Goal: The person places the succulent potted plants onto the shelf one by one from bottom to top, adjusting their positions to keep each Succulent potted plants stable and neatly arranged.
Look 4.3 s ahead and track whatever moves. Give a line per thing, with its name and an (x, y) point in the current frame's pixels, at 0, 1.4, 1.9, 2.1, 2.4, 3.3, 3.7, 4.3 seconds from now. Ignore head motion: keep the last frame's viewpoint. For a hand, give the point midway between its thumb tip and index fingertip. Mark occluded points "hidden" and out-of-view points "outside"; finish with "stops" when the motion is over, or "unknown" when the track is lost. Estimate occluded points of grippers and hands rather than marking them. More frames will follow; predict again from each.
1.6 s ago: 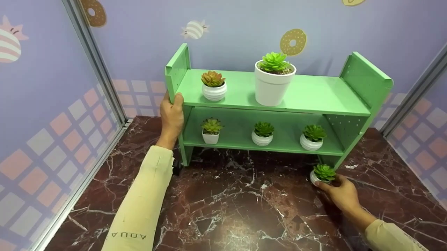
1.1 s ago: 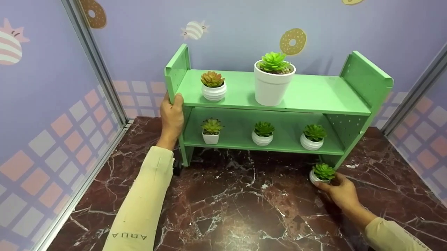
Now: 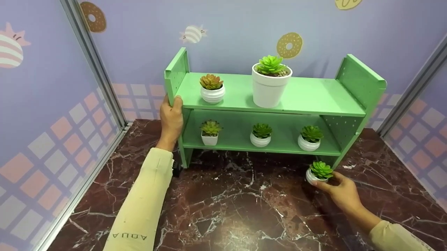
bright green succulent in small ribbed white pot: (318, 174) (322, 162) (327, 151) (329, 148) (331, 145) (340, 132) (343, 126) (346, 117)
right hand: (315, 173) (319, 161) (324, 151) (324, 149) (326, 147) (335, 135) (338, 128) (340, 119)

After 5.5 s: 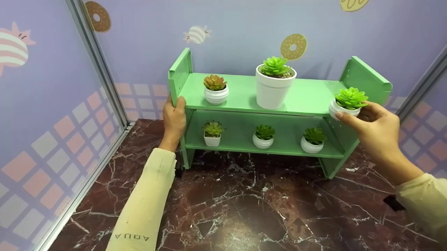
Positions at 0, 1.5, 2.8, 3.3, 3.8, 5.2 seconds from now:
bright green succulent in small ribbed white pot: (347, 105) (339, 95) (333, 96) stops
right hand: (341, 106) (333, 96) (328, 97) (328, 97) (327, 96) (331, 100)

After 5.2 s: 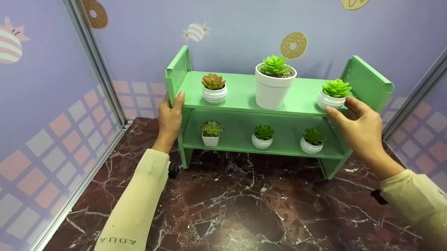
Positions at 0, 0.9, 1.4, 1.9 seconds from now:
left hand: (180, 88) (174, 86) (168, 91) (171, 102)
right hand: (331, 100) (334, 106) (334, 114) (332, 124)

